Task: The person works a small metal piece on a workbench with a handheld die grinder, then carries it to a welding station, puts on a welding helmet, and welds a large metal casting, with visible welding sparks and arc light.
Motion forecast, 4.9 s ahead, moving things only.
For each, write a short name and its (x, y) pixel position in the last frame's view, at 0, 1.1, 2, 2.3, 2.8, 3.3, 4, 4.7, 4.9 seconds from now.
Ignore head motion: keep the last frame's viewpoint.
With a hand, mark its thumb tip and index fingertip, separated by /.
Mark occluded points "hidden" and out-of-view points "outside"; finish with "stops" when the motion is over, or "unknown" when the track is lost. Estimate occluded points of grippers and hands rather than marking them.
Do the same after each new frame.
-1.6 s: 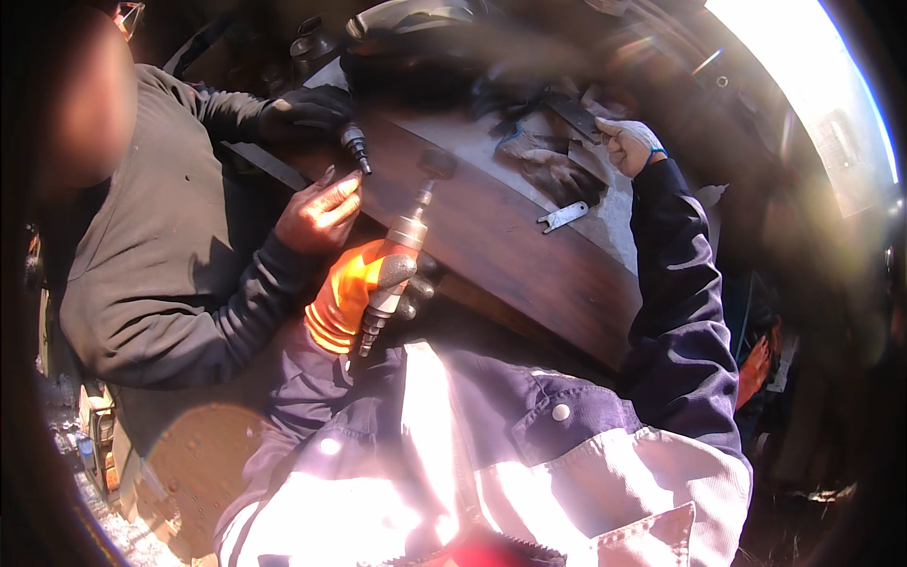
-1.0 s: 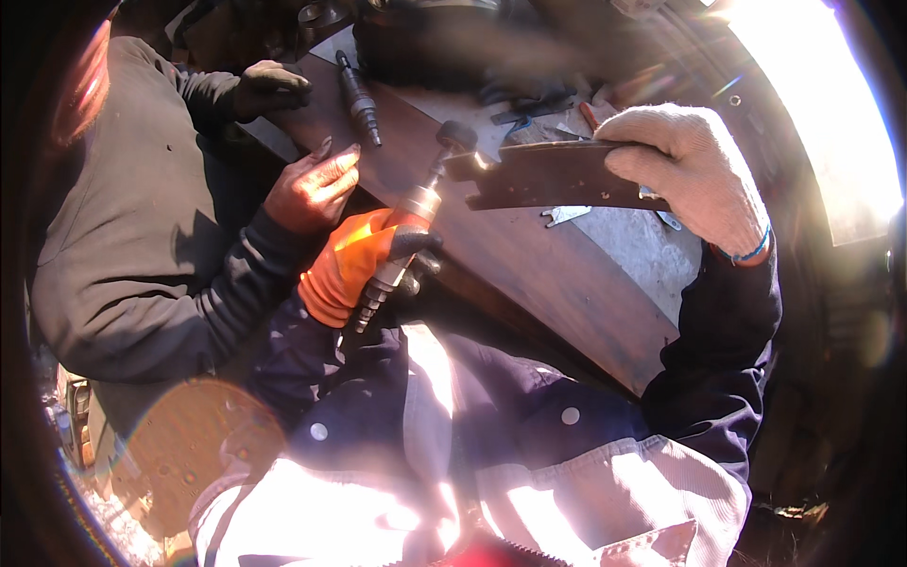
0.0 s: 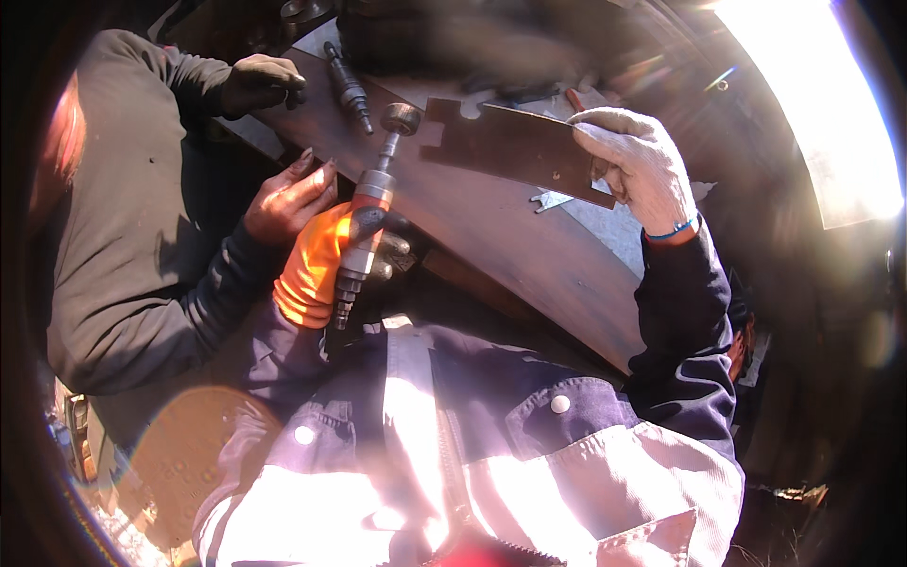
pneumatic die grinder with sanding wheel: (368, 213) (379, 213) (489, 209) (485, 207) (517, 203) (546, 176) (586, 243) stops
dark notched metal plate: (517, 149) (532, 105) (609, 157) (615, 136) (623, 103) (621, 118) stops
short flat silver wrench: (551, 200) (551, 200) (551, 200) (551, 200) (551, 200) (565, 215) (613, 189) hidden hidden
long flat silver wrench: hidden (654, 197) (654, 197) (654, 197) (654, 197) (654, 197) (642, 191) (629, 185) (618, 183)
dirty loose work glove: (529, 146) (529, 146) (529, 146) (532, 138) (581, 102) (577, 110) stops
left hand: (372, 221)/(383, 225) (387, 223)/(389, 233) (496, 231)/(467, 222) (485, 230)/(459, 224) (512, 232)/(477, 223) (533, 204)/(503, 186) (560, 267)/(542, 242) (564, 274)/(548, 245) (565, 273)/(549, 243)
right hand: (582, 135)/(572, 134) (517, 127)/(508, 121) (612, 179)/(616, 151) (576, 157)/(583, 141) (612, 120)/(614, 102) (590, 228)/(593, 221) (624, 203)/(620, 194) (630, 192)/(632, 186) (616, 184)/(619, 180)

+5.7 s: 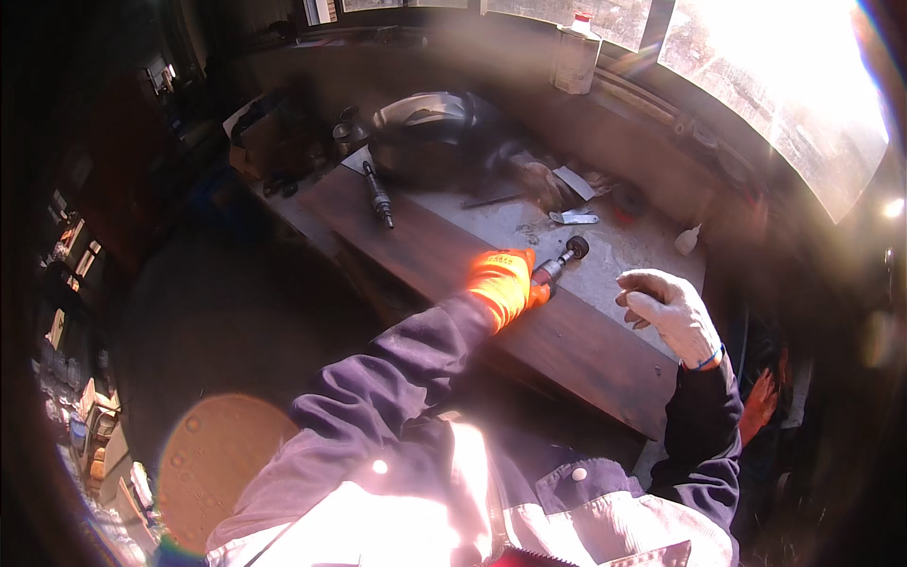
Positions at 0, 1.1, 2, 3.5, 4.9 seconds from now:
pneumatic die grinder with sanding wheel: (546, 274) (484, 250) (479, 207) hidden hidden
air blow gun with long nozzle: hidden (375, 292) (423, 331) (265, 400) hidden
left hand: (543, 288)/(524, 272) (317, 490)/(327, 493) (282, 376)/(292, 384) (330, 508)/(330, 513) (168, 472)/(172, 475)
right hand: (634, 298)/(622, 286) (347, 324)/(356, 318) (464, 196)/(517, 195) (184, 377)/(184, 374) (98, 402)/(103, 402)

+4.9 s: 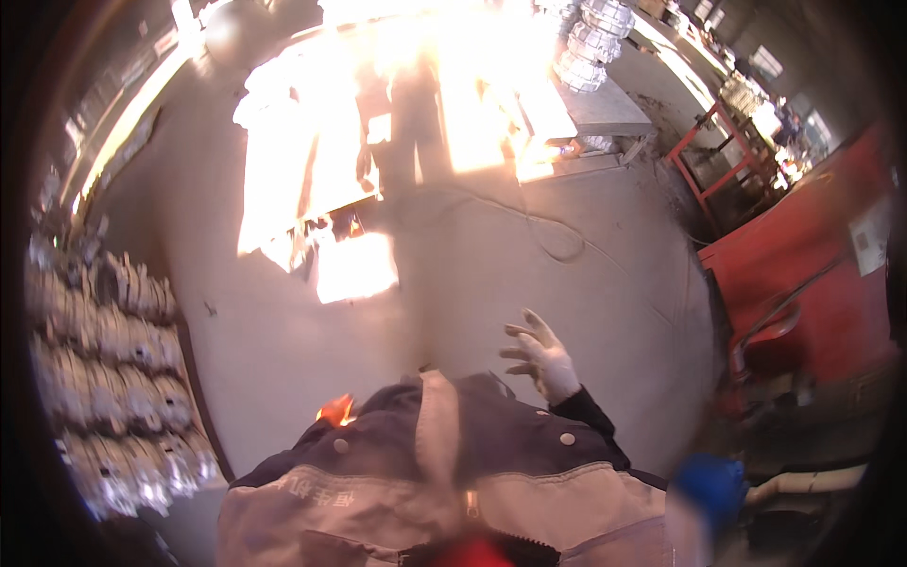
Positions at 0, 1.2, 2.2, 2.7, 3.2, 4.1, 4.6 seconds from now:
left hand: (356, 404)/(352, 397) (357, 103)/(359, 110) (417, 29)/(418, 34) (494, 10)/(499, 14) outside outside outside
right hand: (523, 334)/(526, 313) (485, 53)/(485, 57) (500, 44)/(502, 45) (473, 20)/(476, 25) (511, 17)/(510, 23) (517, 8)/(516, 16) (515, 5)/(516, 12)

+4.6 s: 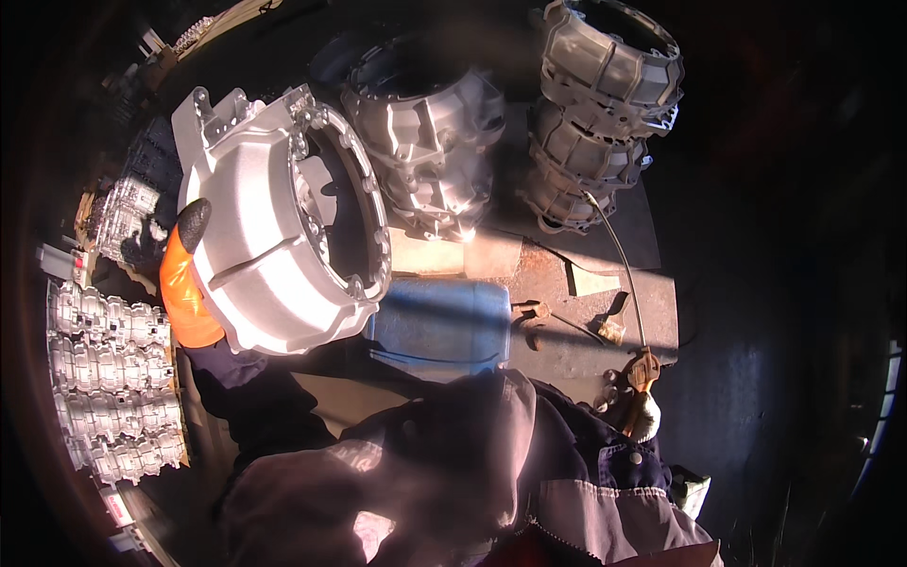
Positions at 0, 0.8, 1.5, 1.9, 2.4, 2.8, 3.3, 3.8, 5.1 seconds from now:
air blow gun with long nozzle: (641, 376) (635, 361) (615, 364) (622, 375) (595, 380) (585, 378) stops
round aluminum housing casting: (283, 220) (431, 328) (435, 331) (425, 322) (430, 325) (421, 326) (421, 325) (417, 324) (407, 322)
left hand: (202, 232)/(217, 204) (462, 390)/(459, 375) (461, 384)/(461, 362) (445, 383)/(435, 374) (463, 390)/(451, 389) (450, 386)/(441, 387) (449, 386)/(442, 390) (442, 385)/(436, 389) (429, 382)/(424, 386)
right hand: (652, 395)/(620, 371) (621, 365)/(612, 347) (625, 355)/(596, 370) (632, 367)/(604, 370) (595, 387)/(580, 370) (589, 377)/(571, 369) (589, 383)/(582, 369) stops

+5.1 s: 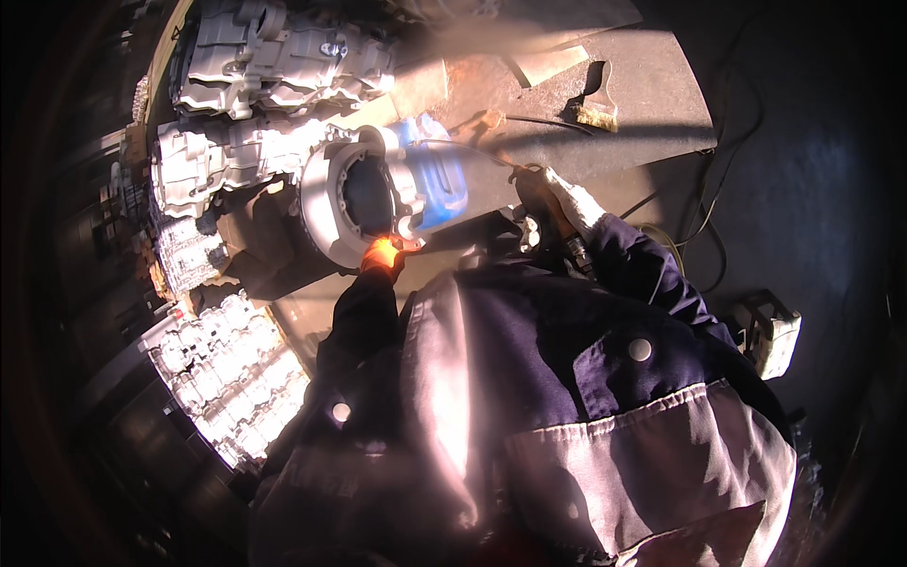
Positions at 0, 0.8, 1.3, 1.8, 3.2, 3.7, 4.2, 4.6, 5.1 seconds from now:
air blow gun with long nozzle: (534, 186) (514, 162) (553, 210) (545, 206) (546, 203) (542, 201) (544, 195) (544, 207) (544, 206)
left hand: (401, 242)/(403, 247) (395, 248)/(400, 241) (409, 230)/(403, 231) (409, 226)/(400, 229) (402, 230)/(397, 226) (406, 232)/(402, 222) (399, 227)/(391, 218) (370, 223)/(364, 222) (370, 223)/(362, 222)
right hand: (525, 206)/(517, 182) (514, 186)/(511, 182) (555, 218)/(547, 214) (549, 208)/(544, 208) (547, 198)/(539, 201) (541, 212)/(535, 201) (539, 195)/(524, 193) (557, 197)/(541, 201) (549, 212)/(526, 202)

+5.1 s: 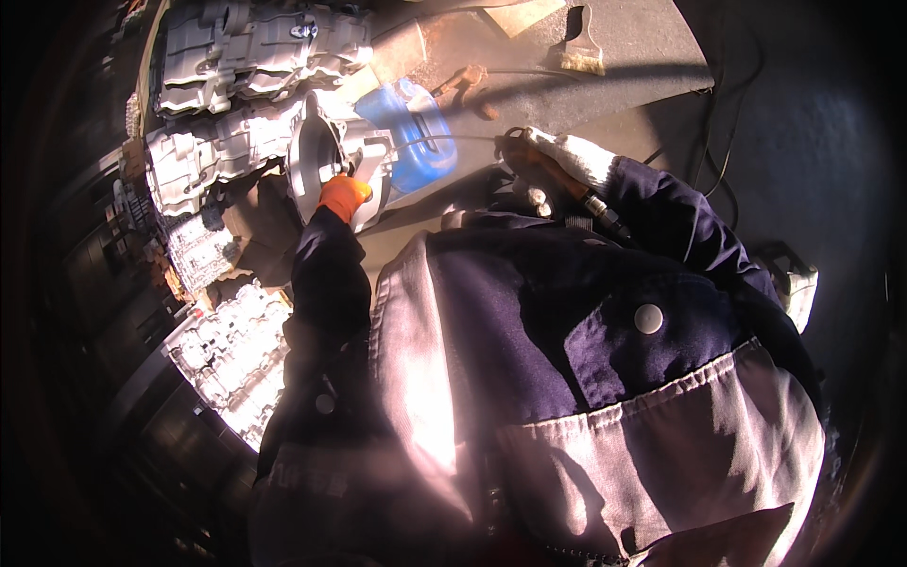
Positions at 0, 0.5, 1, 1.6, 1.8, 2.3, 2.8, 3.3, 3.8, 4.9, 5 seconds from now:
air blow gun with long nozzle: (524, 150) (524, 149) (523, 151) (516, 155) (521, 151) (513, 139) (510, 129) (468, 89) (586, 13) (410, 103) (406, 101)
round aluminum housing casting: (337, 160) (338, 160) (338, 159) (338, 160) (338, 161) (338, 164) (340, 166) (341, 171) (348, 166) (376, 148) (360, 155)
left hand: (361, 193)/(354, 193) (361, 191)/(356, 192) (357, 189)/(353, 192) (364, 195)/(356, 191) (364, 195)/(357, 191) (362, 202)/(357, 200) (369, 201)/(357, 195) (380, 204)/(376, 200) (408, 170)/(401, 168) (328, 171)/(322, 177) (316, 186)/(312, 192)
right hand: (529, 155)/(505, 149) (527, 168)/(501, 149) (527, 157)/(506, 148) (525, 166)/(503, 153) (521, 156)/(500, 145) (522, 149)/(500, 138) (516, 161)/(491, 140) (483, 148)/(458, 123) (587, 13)/(572, 37) (351, 84)/(380, 93) (350, 85)/(379, 94)

